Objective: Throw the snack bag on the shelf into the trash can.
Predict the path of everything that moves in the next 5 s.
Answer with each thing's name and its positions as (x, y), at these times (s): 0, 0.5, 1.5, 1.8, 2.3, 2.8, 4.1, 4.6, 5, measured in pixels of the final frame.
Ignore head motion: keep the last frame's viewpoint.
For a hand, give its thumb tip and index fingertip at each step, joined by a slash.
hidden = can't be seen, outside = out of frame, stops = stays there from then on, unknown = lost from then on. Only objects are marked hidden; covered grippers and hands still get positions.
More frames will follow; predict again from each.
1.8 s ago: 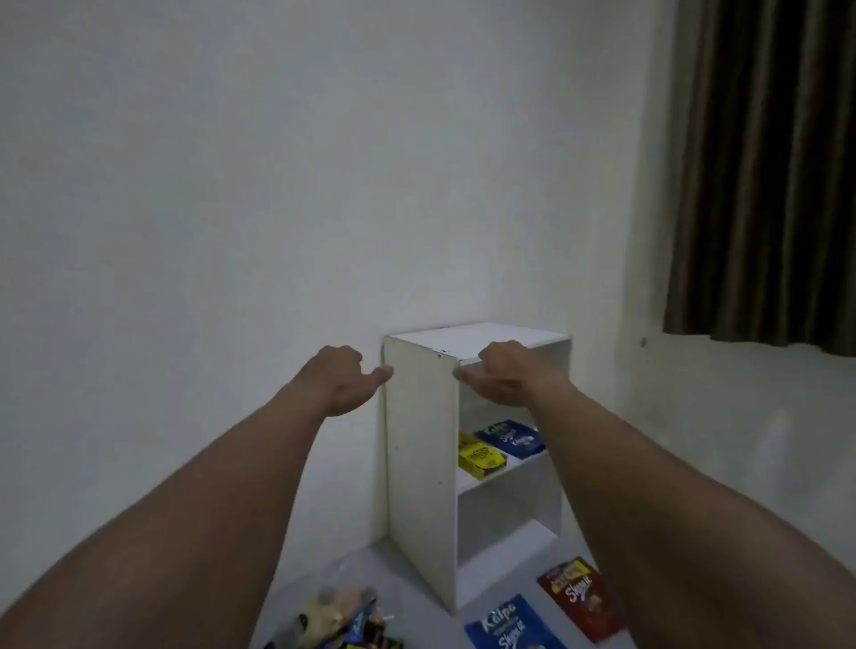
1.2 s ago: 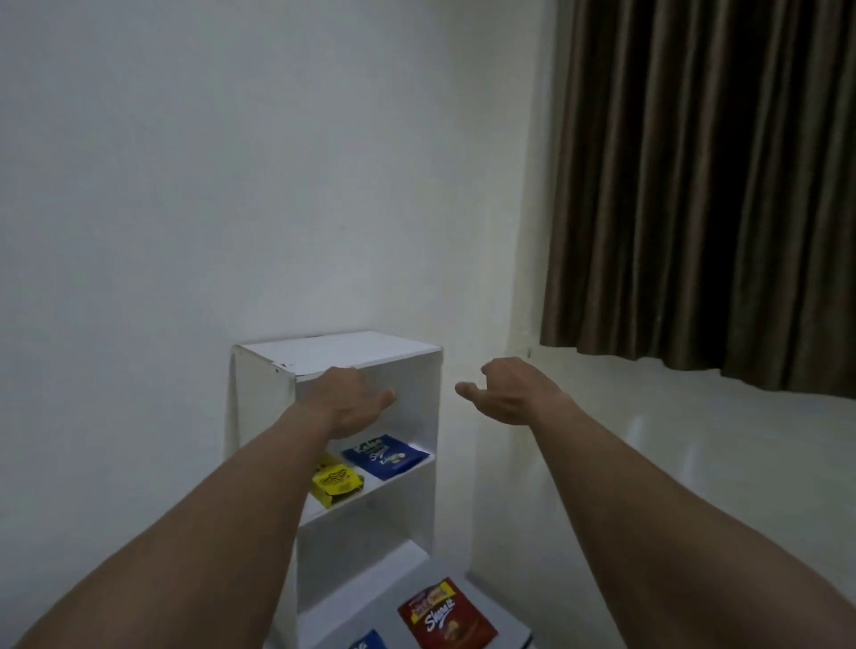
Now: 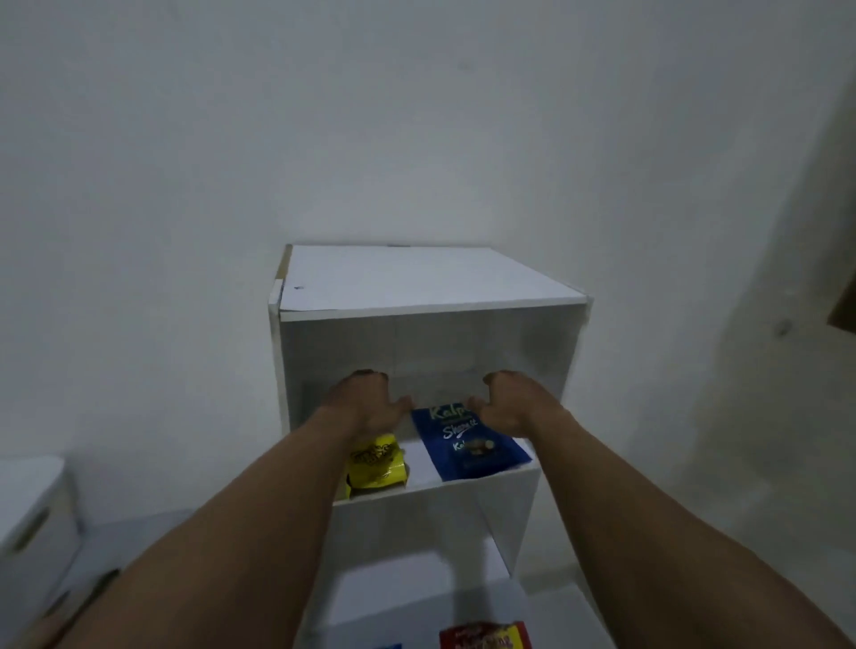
yellow snack pack: (376, 462) (369, 457) (369, 428) (400, 448) (585, 583) outside outside stops
blue Kalpa snack pouch: (468, 440) (457, 443) (467, 429) (523, 459) outside outside outside stops
left hand: (417, 395)/(386, 388) (399, 422)/(357, 393) (377, 390)/(385, 368) (401, 423)/(402, 387) (631, 615)/(630, 547) outside outside outside outside
right hand: (468, 397)/(487, 395) (456, 430)/(466, 408) (484, 385)/(464, 362) (541, 428)/(513, 384) outside outside outside outside outside/(515, 633)

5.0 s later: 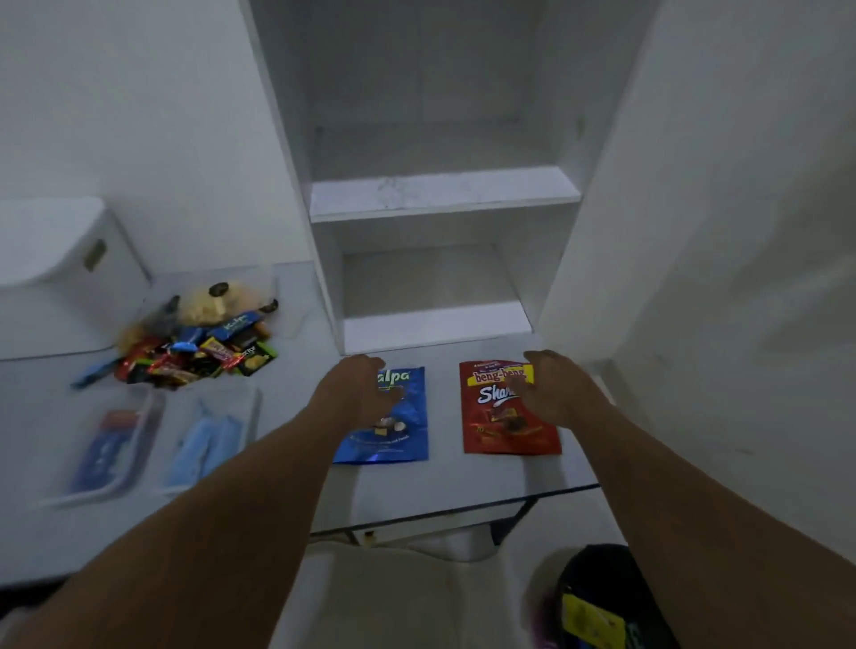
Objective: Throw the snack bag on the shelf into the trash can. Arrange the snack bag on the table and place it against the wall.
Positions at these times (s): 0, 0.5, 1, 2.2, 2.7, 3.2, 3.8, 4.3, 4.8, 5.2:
blue Kalpa snack pouch: (385, 416) (386, 419) (383, 425) (445, 363) (627, 477) (631, 590) (596, 630) (596, 630) hidden hidden
red Beng-Beng snack pouch: (507, 407) (504, 407) (501, 410) (596, 405) (821, 645) outside hidden hidden hidden hidden
left hand: (403, 388)/(380, 365) (391, 411)/(371, 363) (389, 414)/(372, 371) (455, 354)/(459, 341) (692, 473)/(753, 422) (683, 590)/(715, 555) (675, 600)/(660, 553) (698, 464)/(645, 417) (244, 266)/(213, 229) outside
right hand: (509, 375)/(527, 352) (498, 397)/(507, 359) (506, 384)/(504, 362) (625, 394)/(603, 353) outside/(845, 543) outside/(790, 648) outside/(764, 641) (833, 495)/(851, 490) (431, 222)/(501, 221) (37, 140)/(180, 144)

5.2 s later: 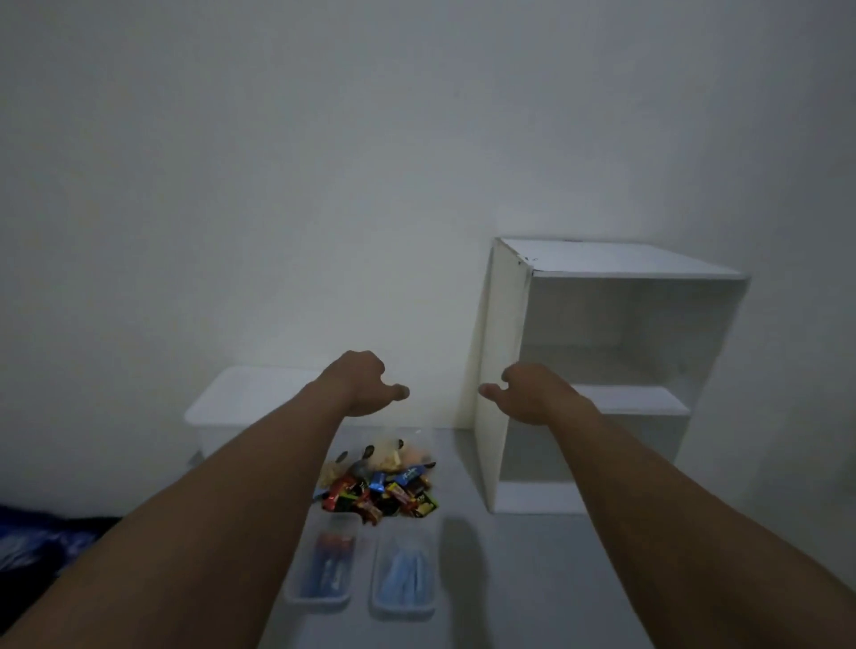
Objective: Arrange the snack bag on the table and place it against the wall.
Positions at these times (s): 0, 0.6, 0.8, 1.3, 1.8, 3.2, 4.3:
clear bag of golden-brown snacks: (330, 471) (330, 471) (338, 466) (358, 453) (363, 447) (364, 304) (363, 296)
left hand: (409, 386)/(379, 367) (373, 402)/(356, 386) (366, 424)/(359, 409) (346, 438)/(356, 421) (350, 438)/(362, 419) (368, 264)/(367, 269) (361, 257)/(361, 265)
right hand: (481, 383)/(509, 380) (403, 399)/(423, 394) (395, 416)/(409, 413) (363, 448)/(368, 456) (368, 445)/(364, 453) (383, 267)/(384, 272) (394, 267)/(389, 272)

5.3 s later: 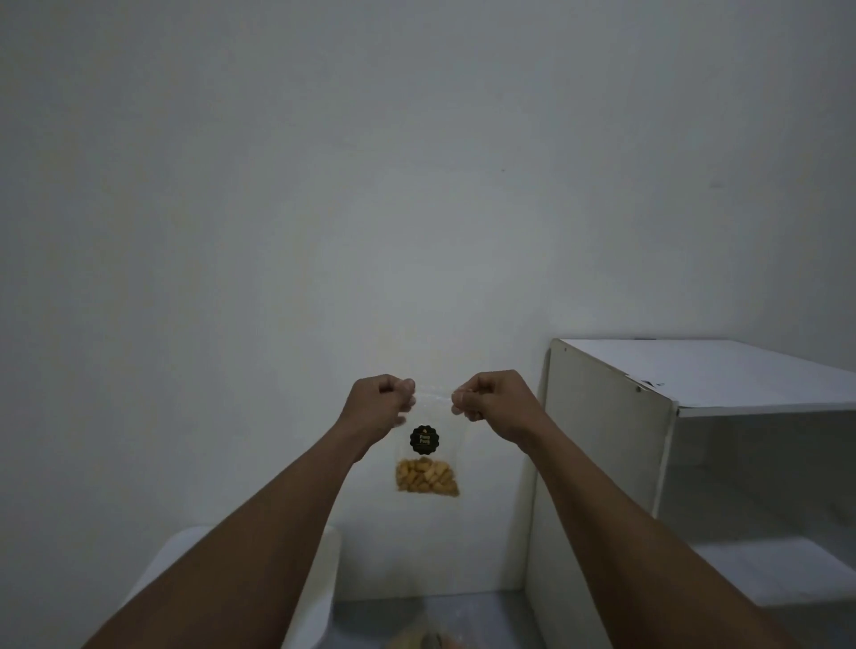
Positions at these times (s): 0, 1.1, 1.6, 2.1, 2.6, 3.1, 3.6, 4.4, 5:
clear bag of golden-brown snacks: (425, 450) (421, 467) (424, 477) (413, 522) (427, 539) (399, 578) (390, 584) (386, 591) (386, 591)
clear bag of dark swirl snacks: hidden outside outside outside outside outside outside outside (407, 562)
left hand: (412, 381)/(412, 397) (417, 409)/(418, 413) (423, 426)/(427, 426) (418, 461)/(420, 466) (415, 509)/(415, 523) (385, 557)/(390, 566) (370, 571)/(364, 572) (405, 617)/(412, 619) (394, 517)/(396, 516)
right hand: (459, 399)/(458, 404) (446, 417)/(445, 428) (444, 432)/(438, 441) (421, 469)/(431, 490) (448, 521)/(439, 520) (424, 562)/(416, 565) (418, 568)/(414, 565) (422, 645)/(428, 647) (438, 513)/(441, 509)

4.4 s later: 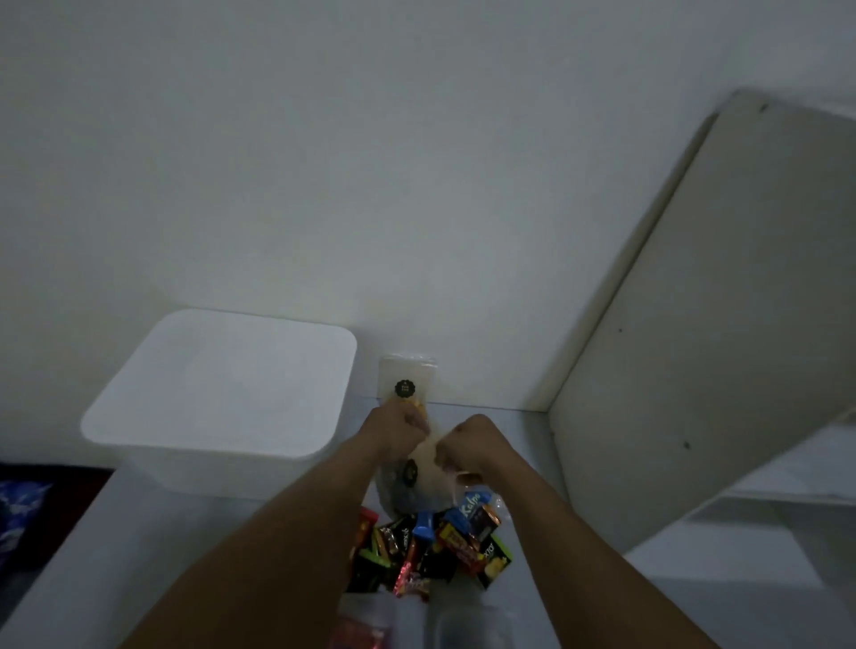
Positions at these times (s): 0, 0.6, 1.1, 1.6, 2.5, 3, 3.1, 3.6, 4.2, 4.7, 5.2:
clear bag of dark swirl snacks: (408, 479) (431, 398) (446, 399) (463, 332) (447, 293) (452, 280) (446, 279) (488, 289) (509, 306) (450, 290) (476, 350)
left hand: (422, 432)/(429, 434) (419, 342)/(422, 341) (460, 282)/(455, 281) (488, 182)/(480, 193) (473, 117)/(459, 145) (455, 91)/(459, 132) (457, 84)/(439, 119) (478, 167)/(480, 175) (482, 196)/(489, 205) (490, 183)/(487, 192) (451, 342)/(457, 345)
right hand: (438, 464)/(445, 463) (490, 349)/(493, 343) (517, 298)/(515, 300) (554, 199)/(547, 208) (541, 146)/(541, 162) (536, 133)/(537, 160) (538, 128)/(539, 160) (524, 181)/(535, 197) (518, 213)/(504, 227) (508, 269)/(495, 275) (517, 335)/(509, 332)

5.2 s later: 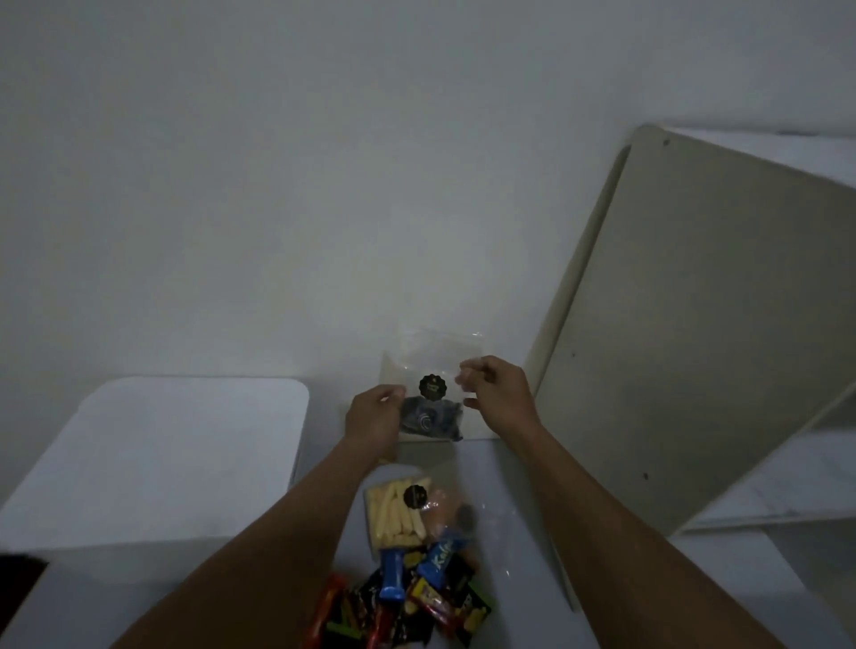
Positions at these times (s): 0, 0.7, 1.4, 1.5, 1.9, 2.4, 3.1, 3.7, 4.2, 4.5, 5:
clear bag of dark swirl snacks: (432, 393) (436, 429) stops
clear bag of yellow stick snacks: (400, 510) (400, 510) (414, 517) (410, 516) (382, 475) (315, 429) (347, 318) (360, 313) (376, 308) (389, 305) (381, 316)
left hand: (403, 390)/(411, 392) (412, 429)/(423, 441) (429, 475)/(427, 479) (423, 472)/(419, 475) (377, 423)/(376, 421) (301, 273)/(303, 283) (330, 184)/(332, 185) (366, 180)/(364, 184) (389, 161)/(393, 171) (369, 161)/(368, 171) (347, 166)/(350, 183)
right hand: (468, 377)/(459, 374) (464, 410)/(460, 412) (458, 494)/(463, 494) (450, 487)/(458, 489) (431, 409)/(434, 415) (361, 282)/(379, 283) (412, 175)/(406, 194) (412, 171)/(409, 186) (423, 168)/(421, 188) (434, 165)/(432, 184) (411, 170)/(417, 194)

